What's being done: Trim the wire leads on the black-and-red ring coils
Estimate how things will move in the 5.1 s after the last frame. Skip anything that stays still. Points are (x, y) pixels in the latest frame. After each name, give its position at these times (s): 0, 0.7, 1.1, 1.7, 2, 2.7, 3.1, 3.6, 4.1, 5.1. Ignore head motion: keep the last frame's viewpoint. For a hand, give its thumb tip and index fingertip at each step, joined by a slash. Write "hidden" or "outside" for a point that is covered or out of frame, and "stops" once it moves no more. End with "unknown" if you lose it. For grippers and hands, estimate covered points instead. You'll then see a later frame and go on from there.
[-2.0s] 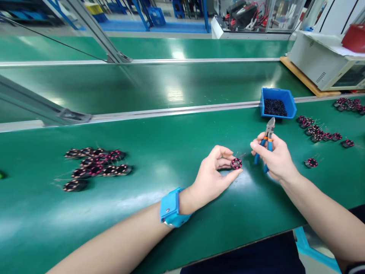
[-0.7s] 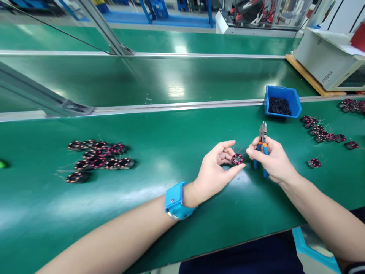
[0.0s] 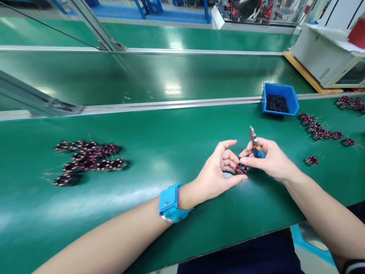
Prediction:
blue-and-orange wire cutters: (255, 145) (267, 136) (261, 159) (260, 164) (260, 164) (260, 164) (261, 160) (257, 161) (258, 163) (261, 160)
black-and-red ring coil: (241, 168) (240, 168) (235, 167) (235, 170) (234, 171) (234, 171) (235, 171) (238, 168) (238, 168) (239, 171)
left hand: (248, 178)/(238, 145) (248, 179)/(243, 158) (243, 179)/(244, 162) (242, 182)/(247, 166) (241, 183)/(246, 167) (242, 182)/(247, 167) (243, 182)/(247, 164) (246, 179)/(246, 163) (247, 180)/(246, 164) (245, 183)/(242, 167)
right hand: (238, 160)/(246, 153) (249, 149)/(256, 146) (257, 170)/(258, 173) (259, 178)/(261, 179) (259, 177)/(262, 179) (258, 176)/(262, 179) (257, 169)/(261, 175) (252, 169)/(261, 177) (252, 169)/(263, 177) (256, 167)/(264, 174)

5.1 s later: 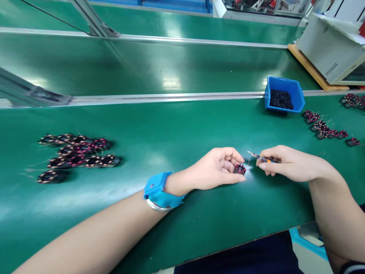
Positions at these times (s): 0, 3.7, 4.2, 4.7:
blue-and-orange wire cutters: (263, 159) hidden hidden (258, 148)
black-and-red ring coil: (240, 170) (116, 141) stops
black-and-red ring coil: hidden (244, 165) (245, 167) (239, 158)
left hand: (247, 183)/(243, 166) (253, 179)/(241, 168) (254, 183)/(248, 165) (242, 174)/(239, 158)

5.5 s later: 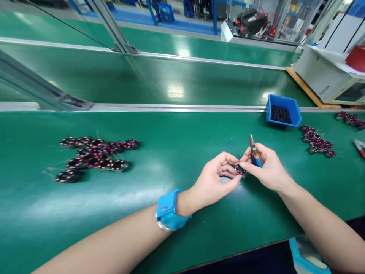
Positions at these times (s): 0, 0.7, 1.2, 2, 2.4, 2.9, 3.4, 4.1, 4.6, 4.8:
blue-and-orange wire cutters: (254, 152) (265, 145) (282, 109) (282, 122) (256, 152) (256, 150) (257, 150) (256, 154) (253, 165) (252, 173)
black-and-red ring coil: (240, 168) (245, 182) (237, 172) (232, 164) (231, 166) (231, 166) (232, 167) (231, 168) (234, 172) (234, 172)
left hand: (243, 178)/(238, 165) (247, 192)/(245, 174) (245, 184)/(240, 170) (240, 173)/(232, 161) (240, 173)/(231, 165) (240, 173)/(233, 165) (240, 174)/(233, 165) (240, 175)/(233, 167) (243, 179)/(236, 172) (243, 179)/(234, 173)
right hand: (239, 166)/(246, 159) (251, 156)/(258, 152) (284, 119)/(285, 112) (263, 127)/(270, 124) (243, 155)/(250, 151) (242, 156)/(249, 152) (242, 156)/(250, 153) (240, 164)/(247, 161) (242, 166)/(243, 166) (242, 172)/(240, 174)

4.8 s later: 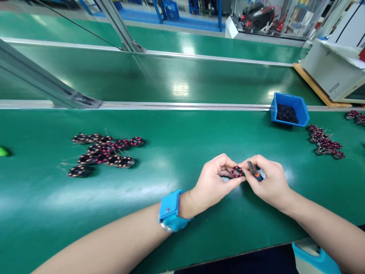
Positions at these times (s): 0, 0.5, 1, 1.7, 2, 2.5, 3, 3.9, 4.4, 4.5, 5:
blue-and-orange wire cutters: (255, 173) (275, 147) (288, 147) (352, 142) (334, 133) (306, 138) (230, 182) (233, 177) (248, 164) (247, 164) (245, 166)
black-and-red ring coil: (237, 172) (231, 161) hidden hidden hidden (146, 162) stops
black-and-red ring coil: hidden hidden hidden hidden hidden hidden (232, 146) (212, 158) (211, 177) (212, 178) (214, 183)
bunch of black-and-red ring coils: (325, 142) (325, 142) (325, 142) (334, 142) (327, 144) (270, 163) (243, 162) stops
left hand: (246, 179)/(238, 172) (238, 167)/(236, 155) unknown
right hand: (246, 172)/(244, 174) (254, 152)/(262, 152) (275, 152)/(277, 154) (361, 126)/(351, 125) (331, 123)/(328, 124) (293, 137)/(297, 136) (212, 198)/(218, 190) (221, 194)/(224, 187) (228, 171)/(232, 170) (229, 169)/(233, 168) (228, 168)/(231, 167)

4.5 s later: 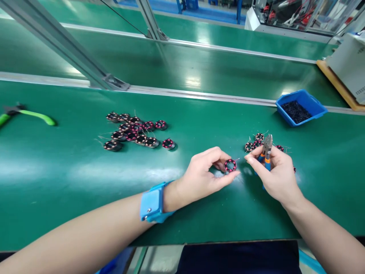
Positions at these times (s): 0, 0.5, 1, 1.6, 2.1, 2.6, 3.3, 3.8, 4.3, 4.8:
blue-and-orange wire cutters: (266, 155) (265, 156) (264, 157) (259, 168) (259, 173) (256, 177) (255, 182) (256, 167) (260, 160) (255, 158)
black-and-red ring coil: (230, 165) (232, 169) (232, 169) (232, 171) (233, 173) (234, 176) (233, 175) (230, 164) (235, 160) (234, 165)
left hand: (237, 173)/(232, 165) (238, 177)/(234, 168) (238, 177)/(235, 169) (239, 179)/(235, 172) (239, 183)/(235, 172) (239, 185)/(238, 177) (237, 181)/(236, 175) (235, 173)/(236, 163) (238, 172)/(237, 158) (240, 173)/(236, 164)
right hand: (248, 158)/(251, 158) (247, 157)/(250, 157) (246, 158)/(249, 159) (244, 169)/(244, 166) (248, 171)/(246, 174) (244, 173)/(243, 177) (246, 177)/(238, 175) (242, 174)/(241, 167) (244, 170)/(241, 158) (243, 165)/(242, 159)

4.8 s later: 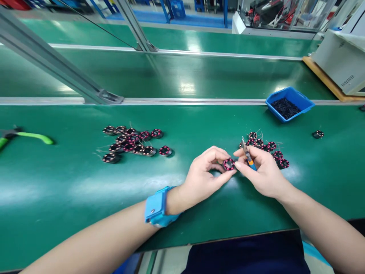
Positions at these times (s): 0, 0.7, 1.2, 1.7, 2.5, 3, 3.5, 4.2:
blue-and-orange wire cutters: (248, 156) (252, 157) (260, 148) (263, 152) (256, 152) (267, 146) (267, 148) (250, 160)
black-and-red ring coil: (229, 164) (230, 171) (231, 172) (229, 171) (232, 162) (234, 168) (234, 169) (234, 172)
left hand: (235, 172)/(230, 164) (234, 175)/(229, 172) (234, 178)/(231, 175) (234, 176)/(229, 173) (239, 167)/(230, 163) (240, 173)/(233, 162) (243, 176)/(235, 154) (243, 179)/(242, 171)
right hand: (237, 164)/(236, 158) (240, 161)/(242, 155) (243, 159)/(247, 153) (243, 166)/(246, 157) (239, 156)/(245, 153) (247, 150)/(255, 149) (250, 155)/(256, 152) (233, 183)/(244, 171)

